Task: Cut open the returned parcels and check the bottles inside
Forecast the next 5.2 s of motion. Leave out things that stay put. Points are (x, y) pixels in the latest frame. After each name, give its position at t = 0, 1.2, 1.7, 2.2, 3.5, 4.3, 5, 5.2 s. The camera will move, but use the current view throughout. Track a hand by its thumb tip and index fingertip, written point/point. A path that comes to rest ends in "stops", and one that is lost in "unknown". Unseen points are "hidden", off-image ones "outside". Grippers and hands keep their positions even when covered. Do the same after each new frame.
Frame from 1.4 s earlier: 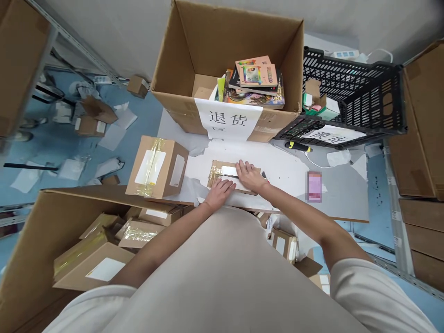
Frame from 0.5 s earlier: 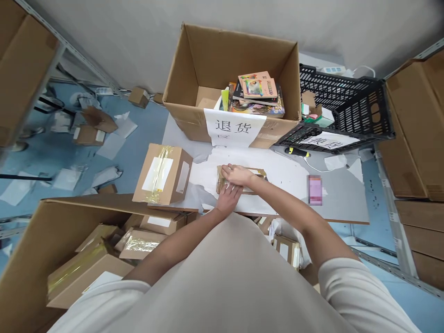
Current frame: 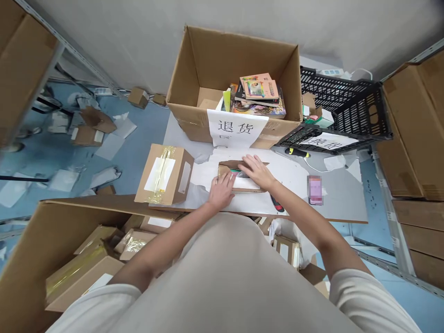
small cardboard parcel with paper padding: (242, 177) (241, 183) (242, 186) (238, 185) (242, 178) (230, 155) stops
green and white product box: (241, 173) (241, 173) (241, 173) (241, 173) (238, 176) (248, 191) (240, 201) (237, 203)
left hand: (233, 194)/(236, 176) (218, 189)/(226, 170) (236, 189)/(232, 189) (229, 199)/(223, 170) (231, 193)/(223, 166) (233, 188)/(232, 181) (242, 209)/(243, 188) (238, 214)/(239, 186)
right hand: (246, 172)/(238, 169) (261, 202)/(257, 198) (254, 186)/(254, 189) (262, 193)/(259, 182) (239, 184)/(241, 175) (256, 210)/(281, 195) (245, 205)/(242, 194) (240, 209)/(238, 195)

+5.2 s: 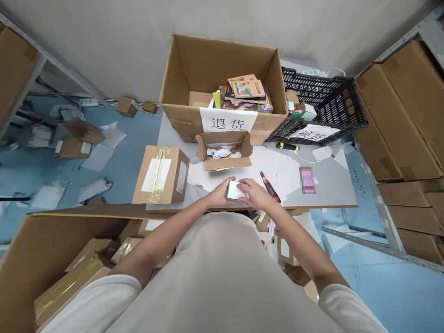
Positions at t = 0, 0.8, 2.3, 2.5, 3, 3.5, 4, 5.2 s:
green and white product box: (235, 191) (230, 195) (236, 195) (240, 189) (253, 181) stops
cream white bottle: hidden hidden (235, 193) (240, 187) (266, 165) (266, 159) (272, 162) (270, 158)
left hand: (236, 206)/(236, 179) (233, 207)/(234, 188) (236, 201)/(236, 181) (237, 195)/(235, 175) (246, 197)/(221, 174) (268, 190)/(256, 177) (257, 182)/(270, 181) (267, 188)/(251, 173)
right hand: (239, 199)/(235, 187) (236, 192)/(231, 187) (234, 197)/(238, 189) (242, 193)/(245, 184) (285, 151)/(284, 138) (290, 127)/(274, 123) (309, 131)/(280, 120) (294, 133)/(290, 126)

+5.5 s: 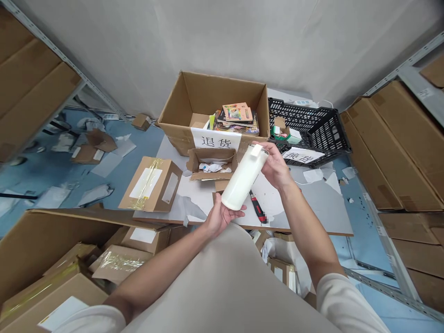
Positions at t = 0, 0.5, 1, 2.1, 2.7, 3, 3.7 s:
green and white product box: (219, 192) (219, 192) (219, 192) (218, 197) (222, 197) (226, 204) (221, 204)
cream white bottle: (245, 178) (242, 181) (256, 166) (222, 198) (224, 199) hidden hidden
left hand: (218, 193)/(240, 196) (219, 196)/(235, 196) (213, 204)/(205, 189) (226, 209)/(219, 192) (224, 210)/(219, 196) (223, 218)/(223, 208) (223, 217)/(222, 191)
right hand: (265, 157)/(257, 147) (256, 163)/(250, 146) (264, 175)/(273, 149) (221, 208)/(219, 194) (230, 203)/(229, 193) (230, 193)/(232, 182) (223, 214)/(221, 208)

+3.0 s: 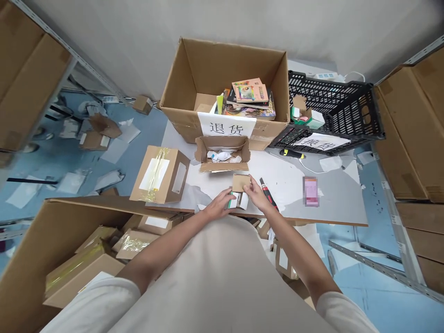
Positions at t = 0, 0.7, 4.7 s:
green and white product box: (239, 197) (235, 196) (320, 120)
left hand: (235, 210)/(235, 200) (236, 210)/(233, 183) (294, 274)/(309, 257)
right hand: (243, 186)/(244, 173) (236, 207)/(233, 200) unknown

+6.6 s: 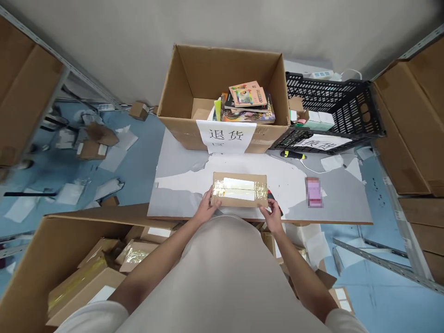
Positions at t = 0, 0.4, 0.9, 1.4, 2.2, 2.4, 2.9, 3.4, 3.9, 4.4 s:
left hand: (220, 204)/(212, 186) (219, 205)/(217, 199) (215, 193)/(215, 198) (215, 211)/(215, 200) (217, 197)/(217, 192) (211, 203)/(212, 194) (217, 201)/(214, 199) (208, 198)/(210, 197) (216, 201)/(215, 196) (222, 192)/(216, 192)
right hand: (260, 208)/(265, 201) (256, 209)/(259, 201) (261, 197)/(261, 195) (257, 214)/(258, 200) (268, 194)/(264, 198) (267, 204)/(265, 197) (263, 200)/(262, 199) (265, 201)/(261, 196) (258, 203)/(258, 197) (267, 186)/(263, 192)

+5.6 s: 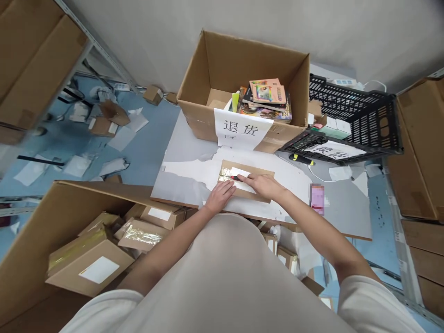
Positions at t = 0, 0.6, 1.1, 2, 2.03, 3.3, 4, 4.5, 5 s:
red and black utility knife: (244, 179) (246, 182) (266, 185) (288, 198) (288, 199) (288, 213) (270, 183) (267, 215) (281, 182)
left hand: (233, 196)/(238, 189) (232, 194)/(237, 188) (232, 195)/(237, 188) (241, 201)/(243, 166) (241, 200)/(243, 166) (241, 197)/(243, 166) (235, 197)/(231, 180) (246, 167)/(246, 153) (224, 177)/(216, 170)
right hand: (254, 184)/(237, 176) (252, 186)/(237, 179) (273, 188)/(259, 182) (287, 206)/(286, 196) (287, 206)/(286, 196) (289, 224)/(285, 211) (267, 186)/(265, 184) (267, 214)/(265, 211) (279, 184)/(278, 182)

